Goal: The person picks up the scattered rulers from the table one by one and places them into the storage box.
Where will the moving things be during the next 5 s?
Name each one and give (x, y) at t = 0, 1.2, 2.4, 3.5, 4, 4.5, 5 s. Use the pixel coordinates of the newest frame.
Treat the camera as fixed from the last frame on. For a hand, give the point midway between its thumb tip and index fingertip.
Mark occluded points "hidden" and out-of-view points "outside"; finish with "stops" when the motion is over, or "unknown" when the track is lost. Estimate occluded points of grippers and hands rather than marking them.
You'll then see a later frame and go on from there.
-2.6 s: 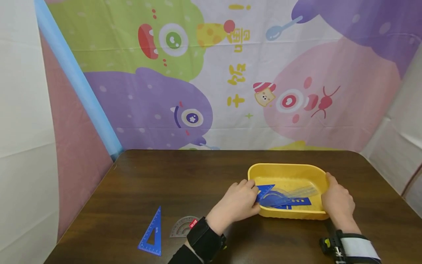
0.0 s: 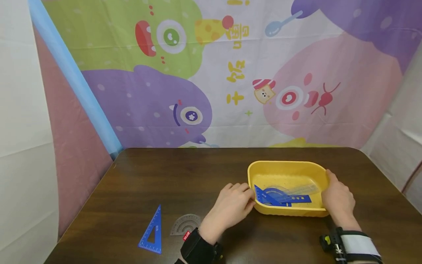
clear plastic protractor: (186, 225) hidden (200, 222) (212, 213) (229, 203) (249, 193) (260, 195)
left hand: (249, 197) (216, 211) (196, 217) (208, 209) (225, 198) (242, 190) (250, 194)

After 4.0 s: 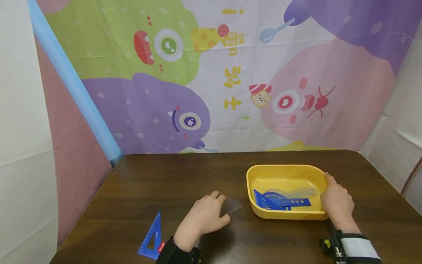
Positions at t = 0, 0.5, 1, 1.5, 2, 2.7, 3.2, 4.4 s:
clear plastic protractor: (228, 207) (248, 196) (260, 199) (265, 202) (267, 202) (271, 202) stops
left hand: (225, 203) (241, 194) (249, 198) (255, 200) (258, 199) (261, 200) (260, 202) (185, 194)

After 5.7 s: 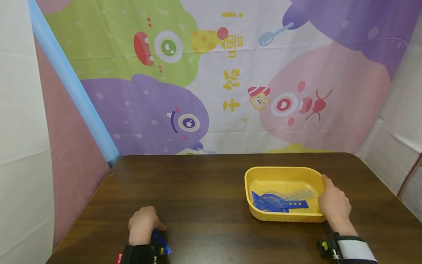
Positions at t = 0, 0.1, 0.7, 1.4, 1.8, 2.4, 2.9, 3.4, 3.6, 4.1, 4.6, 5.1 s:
long blue set square: (159, 241) (160, 241) (159, 241) (161, 223) (158, 223) (159, 220) (159, 214) (162, 197) (169, 191) (189, 180) (219, 179) (246, 187)
left hand: (162, 219) (160, 220) (155, 222) (164, 216) (160, 221) (160, 217) (159, 212) (163, 194) (170, 188) (189, 177) (215, 177) (236, 185)

